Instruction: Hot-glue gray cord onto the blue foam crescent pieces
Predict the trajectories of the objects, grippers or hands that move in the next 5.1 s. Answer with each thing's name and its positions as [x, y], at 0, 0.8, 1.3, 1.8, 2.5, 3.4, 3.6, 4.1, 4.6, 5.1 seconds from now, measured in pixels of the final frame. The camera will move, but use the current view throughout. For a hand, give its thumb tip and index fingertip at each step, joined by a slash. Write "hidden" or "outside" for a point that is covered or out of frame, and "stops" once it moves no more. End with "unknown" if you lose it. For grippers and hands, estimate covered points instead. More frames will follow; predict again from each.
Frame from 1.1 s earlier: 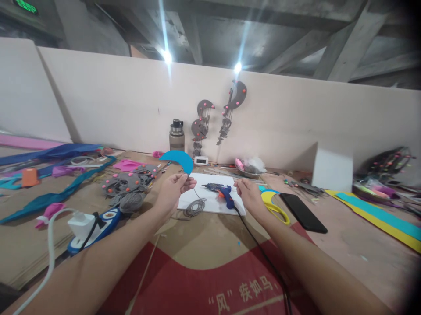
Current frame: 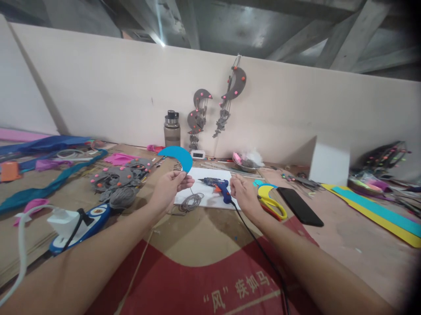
dark blue hot glue gun: [218, 185] [218, 185] [217, 183] [209, 170] [205, 174] [208, 174] [208, 175] [209, 174] [216, 179] [221, 184]
right hand: [232, 178]/[230, 186] [234, 183]/[224, 185] [225, 192]/[226, 190] [212, 187]/[209, 178] [209, 191]/[206, 187] [210, 191]/[207, 187] [209, 192]/[207, 187] [210, 190]/[208, 186] [218, 186]/[220, 188] [192, 181]/[195, 171]

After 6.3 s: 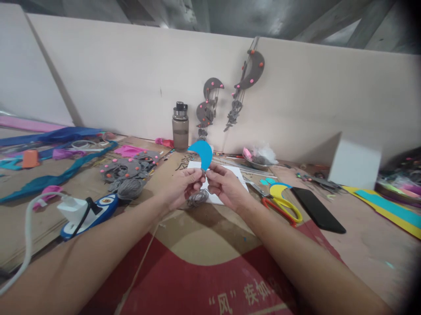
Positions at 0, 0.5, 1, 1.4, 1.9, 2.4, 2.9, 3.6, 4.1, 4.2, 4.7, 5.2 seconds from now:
blue foam crescent: [204, 151] [217, 159] [218, 160] [219, 160] [218, 162] [199, 153] [200, 150] [196, 155] stops
dark blue hot glue gun: [231, 180] [231, 180] [231, 180] [231, 180] [231, 180] [231, 180] [224, 179] [221, 157] [213, 166] stops
left hand: [204, 172]/[203, 180] [209, 176]/[210, 177] [206, 174]/[206, 179] [207, 175]/[205, 179] [206, 174]/[205, 178] [189, 163]/[187, 166] [188, 161]/[187, 164] [191, 165]/[189, 168] stops
right hand: [207, 172]/[206, 168] [208, 174]/[210, 171] [208, 172]/[208, 174] [210, 172]/[209, 177] [209, 175]/[207, 179] [213, 177]/[207, 176] [226, 188]/[234, 189] [219, 173]/[218, 167] [213, 180]/[211, 173] stops

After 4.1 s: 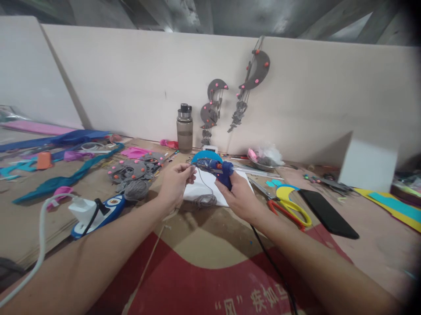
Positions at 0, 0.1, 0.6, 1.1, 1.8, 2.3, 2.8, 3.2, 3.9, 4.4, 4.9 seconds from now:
blue foam crescent: [206, 155] [206, 155] [205, 156] [203, 156] [207, 158] [202, 155] [201, 152] [205, 152] [212, 152] [222, 153] [226, 160]
dark blue hot glue gun: [218, 168] [218, 168] [217, 169] [218, 169] [217, 170] [217, 170] [225, 171] [223, 179] [235, 184] stops
left hand: [198, 167]/[194, 170] [198, 167]/[194, 171] [197, 167]/[193, 170] [195, 166]/[192, 169] [198, 169]/[195, 171] [193, 165]/[191, 169] [191, 163]/[189, 166] [194, 163]/[192, 166] [198, 163]/[198, 166] [202, 167]/[203, 170] [203, 169]/[202, 174]
right hand: [218, 182]/[216, 174] [218, 182]/[216, 175] [218, 183]/[216, 175] [219, 183]/[217, 175] [217, 184]/[215, 177] [219, 182]/[218, 172] [227, 178]/[227, 180] [226, 178]/[232, 183] [205, 162]/[204, 166] [209, 164]/[207, 167] [207, 167]/[206, 171]

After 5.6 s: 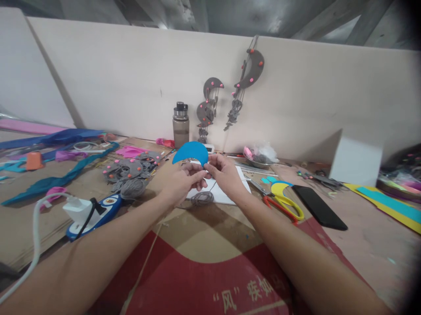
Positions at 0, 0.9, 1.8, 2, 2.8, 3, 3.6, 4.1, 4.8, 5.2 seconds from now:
blue foam crescent: [193, 151] [195, 146] [198, 149] [195, 146] [184, 139] [187, 140] stops
loosely coiled gray cord: [203, 198] [203, 198] [202, 197] [202, 198] [204, 208] [204, 207] [207, 207] stops
dark blue hot glue gun: [232, 181] [232, 181] [232, 181] [232, 181] [223, 178] [222, 178] [220, 162] [216, 167] stops
left hand: [207, 171]/[204, 172] [203, 170]/[202, 171] [202, 169]/[200, 173] [199, 167]/[196, 171] [190, 160]/[188, 167] [194, 162]/[190, 168] stops
right hand: [206, 165]/[204, 161] [206, 166]/[206, 170] [203, 170]/[204, 173] [200, 175]/[200, 172] [227, 182]/[233, 184] [227, 186]/[231, 185] [219, 179]/[216, 173] [216, 180]/[213, 173] [216, 181]/[212, 169] [217, 181]/[213, 170]

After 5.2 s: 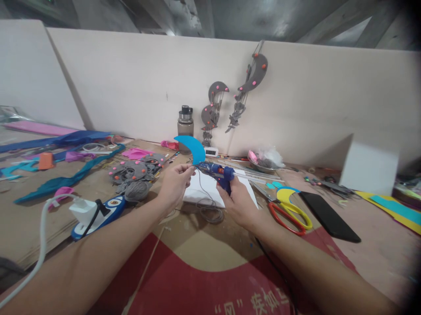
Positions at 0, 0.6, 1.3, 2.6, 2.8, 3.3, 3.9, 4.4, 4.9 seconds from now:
blue foam crescent: [194, 145] [190, 143] [199, 146] [206, 148] [205, 148] [207, 149] [212, 154] [222, 166] [230, 167]
dark blue hot glue gun: [220, 172] [219, 172] [229, 175] hidden hidden [241, 183] hidden hidden hidden
left hand: [197, 167]/[194, 170] [194, 165]/[192, 169] [201, 168]/[197, 172] [206, 173]/[204, 175] [206, 173]/[205, 175] [207, 173]/[205, 179] [211, 176]/[209, 183] [216, 187]/[213, 194] [217, 183]/[218, 186]
right hand: [220, 186]/[216, 174] [220, 186]/[218, 178] [232, 184]/[237, 186] [217, 175]/[220, 179] [215, 176]/[218, 181] [213, 180]/[217, 179] [218, 175]/[219, 178] [220, 182]/[217, 178] [220, 175]/[224, 181]

